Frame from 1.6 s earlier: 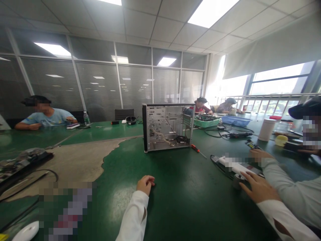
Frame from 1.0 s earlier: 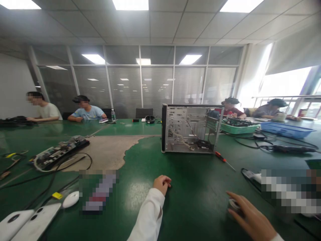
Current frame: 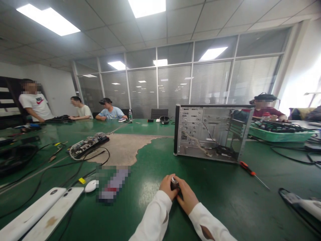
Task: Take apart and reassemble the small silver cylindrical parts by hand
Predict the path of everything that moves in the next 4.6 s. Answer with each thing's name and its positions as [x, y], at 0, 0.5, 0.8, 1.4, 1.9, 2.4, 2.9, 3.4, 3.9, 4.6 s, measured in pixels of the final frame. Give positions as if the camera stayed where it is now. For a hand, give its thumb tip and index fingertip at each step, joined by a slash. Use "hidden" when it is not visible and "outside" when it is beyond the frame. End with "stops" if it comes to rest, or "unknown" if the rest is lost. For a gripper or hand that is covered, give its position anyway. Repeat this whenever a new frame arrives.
small silver cylinder: [175, 183] [176, 186] [177, 187] [177, 184] [181, 178] [178, 180] [173, 175] [174, 174] [176, 177] [180, 179]
left hand: [177, 191]/[176, 176] [181, 191]/[176, 179] [179, 186]/[178, 180] [175, 178]/[177, 178] [177, 186]/[179, 174] [183, 185]/[181, 177] [176, 178]/[172, 170] [175, 178]/[171, 171] [176, 181]/[174, 174] [174, 184]/[179, 176]
right hand: [181, 197]/[174, 178] [179, 197]/[175, 177] [178, 197]/[177, 179] [177, 190]/[180, 180] [185, 175]/[180, 183] [183, 176]/[177, 187] [187, 175]/[176, 185] [188, 176]/[182, 177] [180, 184]/[184, 176] [178, 187]/[183, 177]

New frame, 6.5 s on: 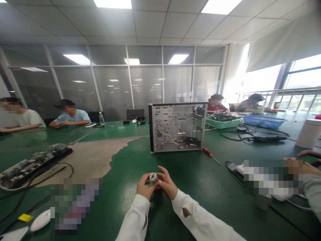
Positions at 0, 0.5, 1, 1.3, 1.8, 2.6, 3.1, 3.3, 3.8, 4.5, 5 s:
small silver cylinder: [153, 178] [154, 178] [155, 183] [155, 182] [151, 180] [152, 180] [163, 190] [172, 194] [280, 218] [284, 217] [284, 217]
left hand: [157, 183]/[154, 175] [157, 183]/[155, 175] [160, 189]/[158, 181] [160, 189]/[159, 181] [154, 185]/[152, 176] [146, 187]/[150, 175] [154, 192]/[164, 191] [154, 190]/[161, 187] stops
right hand: [159, 183]/[159, 169] [160, 179]/[159, 171] [160, 181]/[157, 178] [160, 179]/[158, 179] [168, 181]/[167, 179] [173, 184]/[169, 178] [164, 199]/[160, 181] [173, 202]/[168, 187] [271, 220]/[275, 203] [169, 188]/[161, 180] [197, 203]/[190, 203]

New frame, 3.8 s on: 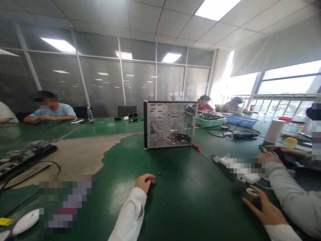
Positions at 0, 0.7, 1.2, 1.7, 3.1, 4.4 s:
small silver cylinder: [239, 184] [239, 184] [239, 184] [239, 184] [189, 173] [150, 174]
left hand: [148, 182]/[154, 178] [148, 182]/[155, 178] [148, 181]/[154, 178] [148, 180]/[154, 177] [149, 180]/[154, 176] [152, 178]/[150, 170]
right hand: [245, 198]/[248, 185] [163, 181]/[155, 173] [188, 190]/[182, 191] [255, 188]/[255, 184] [191, 181]/[186, 172] [157, 184]/[150, 169]

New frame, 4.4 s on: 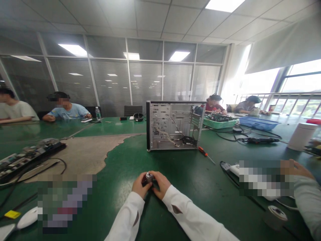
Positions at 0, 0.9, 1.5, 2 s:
small silver cylinder: [149, 178] [151, 180] [153, 181] [156, 176]
left hand: [151, 184]/[150, 174] [150, 181]/[149, 171] [148, 176]/[152, 174] [150, 181]/[153, 176]
right hand: [156, 190]/[150, 173] [152, 194]/[154, 173] [154, 181]/[154, 177] [161, 169]/[153, 178]

